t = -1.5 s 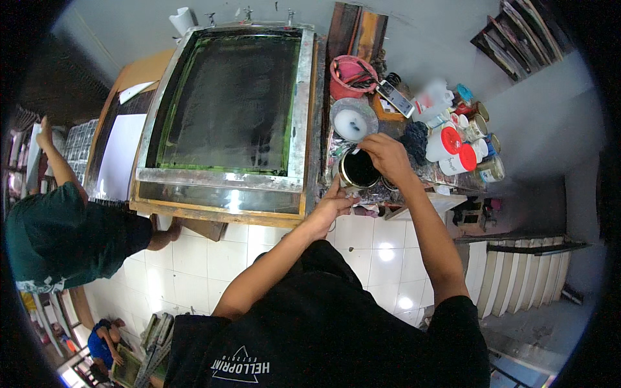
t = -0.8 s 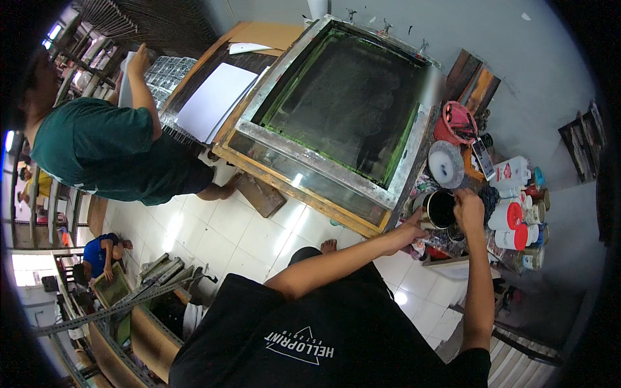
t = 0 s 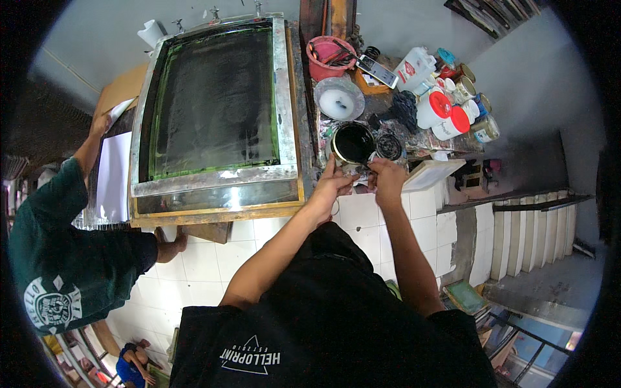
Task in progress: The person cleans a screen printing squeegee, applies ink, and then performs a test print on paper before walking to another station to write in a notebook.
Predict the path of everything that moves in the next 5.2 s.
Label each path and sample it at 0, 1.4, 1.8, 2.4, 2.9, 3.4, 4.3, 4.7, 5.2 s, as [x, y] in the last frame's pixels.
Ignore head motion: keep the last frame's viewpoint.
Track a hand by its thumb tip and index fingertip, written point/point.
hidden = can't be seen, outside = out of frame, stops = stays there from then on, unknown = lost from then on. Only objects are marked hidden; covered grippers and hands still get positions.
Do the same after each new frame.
small ink-stained scraper card: hidden [387, 126] [387, 127] [387, 151] [387, 149] [387, 149] hidden hidden hidden
metal clamp wing screw: [179, 23] [179, 23] [179, 23] [179, 23] [179, 23] [179, 23] [186, 30] [188, 32] [184, 27]
left hand: [349, 178]/[334, 154] [336, 194]/[321, 187] [301, 245]/[292, 238] [288, 275]/[281, 274] [286, 277]/[277, 273] [245, 275]/[234, 269] [186, 29]/[183, 32] [190, 24]/[180, 34] [183, 4]/[175, 27]
right hand: [370, 164]/[371, 160] [392, 132]/[390, 130] [390, 135]/[388, 132] [394, 151]/[394, 148] [395, 120]/[396, 109] [397, 122]/[397, 115] [408, 115]/[417, 92] [279, 133]/[296, 109] [275, 128]/[297, 106]

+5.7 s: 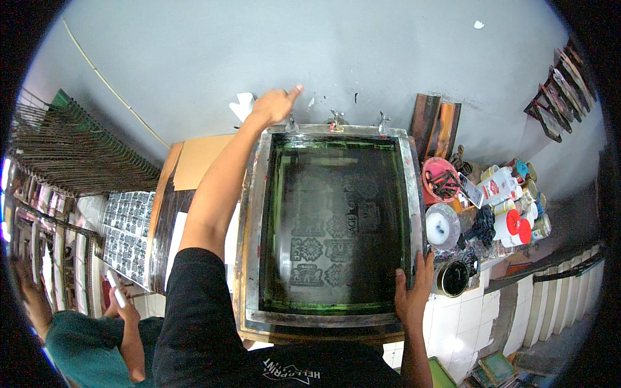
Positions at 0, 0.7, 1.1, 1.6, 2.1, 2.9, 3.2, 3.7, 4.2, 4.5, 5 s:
left hand: [303, 90]/[288, 106] [346, 116]/[330, 117] [336, 98]/[334, 108] [346, 93]/[325, 119] [345, 87]/[332, 107] [398, 129]/[395, 118] [390, 124]/[380, 121] [389, 105]/[371, 118] [397, 102]/[377, 112] [410, 110]/[391, 107] [441, 172]/[440, 169]

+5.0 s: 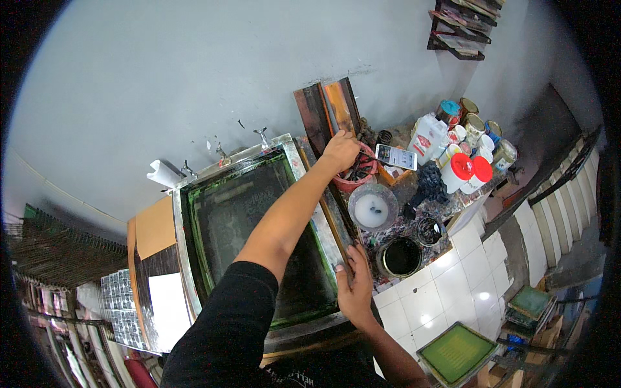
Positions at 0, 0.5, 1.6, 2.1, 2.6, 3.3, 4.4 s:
metal screen printing frame with green mesh: [254, 228] [254, 228] [254, 228] [254, 228] [254, 228] [259, 245] [210, 196]
long metal palette knife: [370, 157] [294, 201] [267, 162] [371, 119] hidden hidden hidden
left hand: [352, 155]/[351, 152] [266, 211]/[268, 213] [201, 335]/[206, 323] [199, 336]/[206, 323] [200, 335]/[206, 322] [196, 333]/[199, 313] [113, 297]/[88, 272]
right hand: [343, 268]/[351, 249] [311, 234]/[310, 225] [266, 160]/[259, 167] [374, 109]/[366, 120] [376, 133]/[380, 136] [356, 231]/[360, 249] [308, 277]/[291, 289]

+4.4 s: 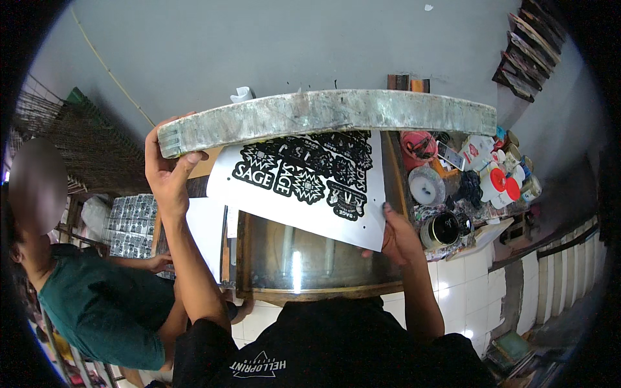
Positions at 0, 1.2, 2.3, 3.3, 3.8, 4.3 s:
metal screen printing frame with green mesh: [325, 112] [313, 47] [295, 61] [311, 55] [310, 53] [323, 50]
white sheet printed with black designs: [303, 182] [335, 194] [359, 288] [343, 310] [333, 269] hidden
left hand: [199, 152]/[177, 121] [225, 30]/[223, 22] [239, 27]/[236, 25] [231, 30]/[229, 30] [231, 30]/[229, 30] [239, 27]/[240, 25]
right hand: [386, 203]/[364, 216] [385, 251]/[379, 250] [368, 365]/[370, 357] [343, 353]/[350, 350] [331, 307]/[340, 305] outside

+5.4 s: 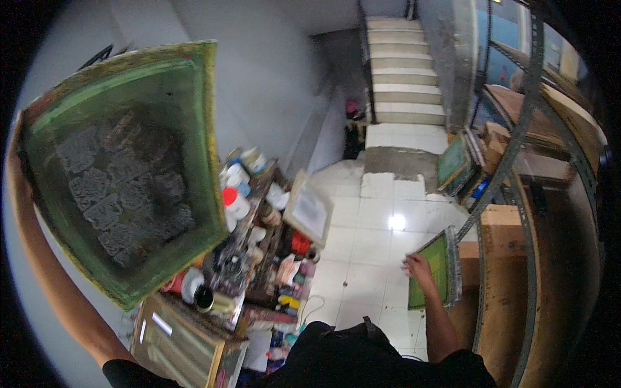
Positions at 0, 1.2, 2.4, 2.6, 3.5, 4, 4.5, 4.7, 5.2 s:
metal screen printing frame with green mesh: hidden [408, 120] [437, 129] [432, 102] [434, 49] [432, 49] [428, 27] [426, 25] [418, 20]
right hand: [410, 260]/[408, 259] [427, 116]/[435, 106] [438, 120]/[446, 121] [435, 90]/[440, 89] [434, 37]/[439, 36] [433, 36]/[438, 37] [428, 17]/[432, 16] [425, 15]/[429, 14] [420, 9]/[423, 8]

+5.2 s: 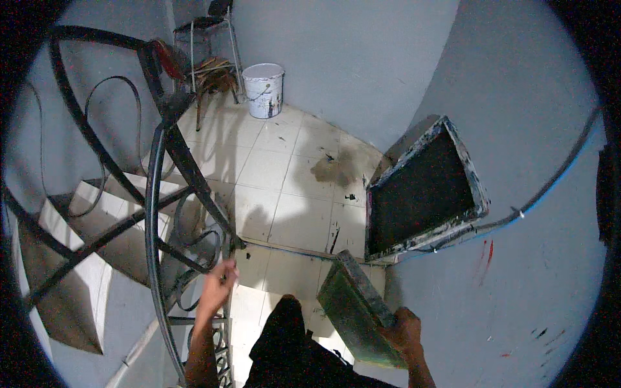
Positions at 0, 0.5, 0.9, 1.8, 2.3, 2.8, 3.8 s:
metal screen printing frame with green mesh: [359, 312] [369, 187] [352, 126] [367, 123] [356, 119] [356, 119] hidden
left hand: [236, 274]/[232, 266] [191, 121]/[179, 98] [178, 129]/[168, 110] [170, 144]/[162, 124] [185, 124]/[175, 103] [286, 381]/outside [347, 348]/[350, 340]
right hand: [381, 326]/[397, 318] [400, 181]/[417, 171] [368, 111]/[379, 104] [377, 116]/[382, 105] [360, 231]/[365, 227] [329, 248]/[331, 247] [201, 333]/[201, 331]

